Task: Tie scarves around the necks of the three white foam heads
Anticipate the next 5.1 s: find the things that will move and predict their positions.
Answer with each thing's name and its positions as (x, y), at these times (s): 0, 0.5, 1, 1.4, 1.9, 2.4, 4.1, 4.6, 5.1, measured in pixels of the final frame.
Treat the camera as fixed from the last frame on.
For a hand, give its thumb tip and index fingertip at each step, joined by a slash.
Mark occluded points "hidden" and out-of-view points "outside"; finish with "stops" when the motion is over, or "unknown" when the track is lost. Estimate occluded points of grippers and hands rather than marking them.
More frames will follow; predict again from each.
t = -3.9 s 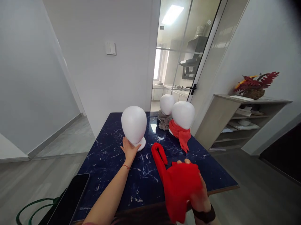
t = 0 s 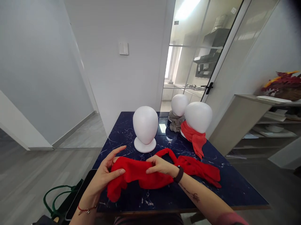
bright red scarf: (158, 173) (161, 171) (158, 161) (179, 146) (164, 162) (159, 167) (149, 166) (148, 167) (150, 166)
left hand: (123, 169)/(124, 146) (146, 177)/(152, 165) (110, 151)/(112, 152) (114, 120)/(113, 116) (127, 134)/(128, 131) (138, 147)/(140, 143) (143, 149)/(144, 147) unknown
right hand: (149, 170)/(148, 165) (155, 157)/(152, 162) (202, 141)/(200, 149) (177, 94)/(173, 94) (160, 123)/(161, 123) (157, 142)/(155, 143) (140, 163)/(138, 165) (134, 154)/(130, 154) (155, 164)/(151, 168)

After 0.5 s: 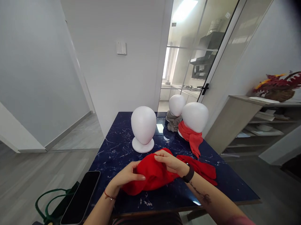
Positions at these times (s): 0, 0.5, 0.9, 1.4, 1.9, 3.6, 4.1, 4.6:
bright red scarf: (160, 171) (158, 161) (177, 146) (162, 162) (157, 167) (148, 166) (147, 167) (149, 166)
left hand: (146, 178)/(152, 165) (108, 151)/(110, 152) (112, 120)/(112, 117) (126, 134)/(126, 131) (137, 147)/(138, 144) (141, 149)/(143, 147) unknown
right hand: (154, 157)/(152, 162) (200, 141)/(198, 149) (175, 94)/(172, 94) (159, 123)/(159, 123) (155, 142)/(154, 143) (139, 163)/(137, 165) (132, 155)/(128, 154) (154, 164)/(150, 168)

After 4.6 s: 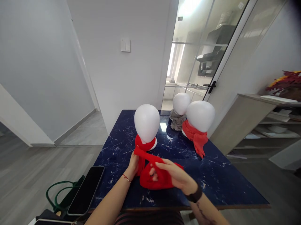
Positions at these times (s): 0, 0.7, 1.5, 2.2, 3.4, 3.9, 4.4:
bright red scarf: (151, 164) (159, 166) (161, 165) (158, 165) (150, 152) stops
right hand: (157, 162)/(153, 165) (168, 153)/(168, 149) (154, 158)/(155, 155) (167, 156)/(163, 155) (138, 104)/(142, 105) unknown

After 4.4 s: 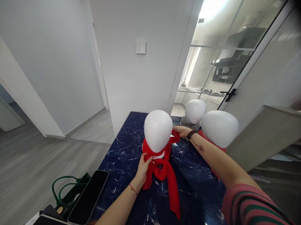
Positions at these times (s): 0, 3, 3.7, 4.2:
bright red scarf: (160, 164) (193, 175) (152, 154) (155, 155)
left hand: (153, 156)/(148, 153) (145, 153)/(151, 153) (147, 153)/(151, 156) (148, 155)/(150, 155)

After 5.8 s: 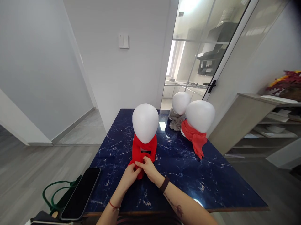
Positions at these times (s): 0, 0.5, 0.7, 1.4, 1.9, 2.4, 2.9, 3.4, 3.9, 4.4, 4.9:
bright red scarf: (142, 153) (139, 153) (138, 152) (144, 150) (145, 150) (143, 147) (142, 148) (140, 147) (142, 146) (141, 149) (145, 154)
left hand: (142, 167)/(140, 170) (120, 153)/(117, 156) (119, 151)/(118, 149) (136, 149)/(135, 146) (141, 147)/(138, 150) (139, 148)/(134, 145) (138, 156)/(137, 143) (131, 150)/(129, 149) (126, 148)/(125, 150) (140, 163)/(141, 154) (146, 156)/(145, 154)
right hand: (135, 162)/(139, 162) (135, 166)/(137, 158) (136, 166)/(139, 155) (140, 163)/(137, 156) (140, 163)/(137, 153) (141, 164)/(135, 154) (142, 160)/(140, 148) (142, 156)/(144, 146) (152, 149)/(151, 147) (151, 146)/(151, 145) (154, 144)/(153, 142)

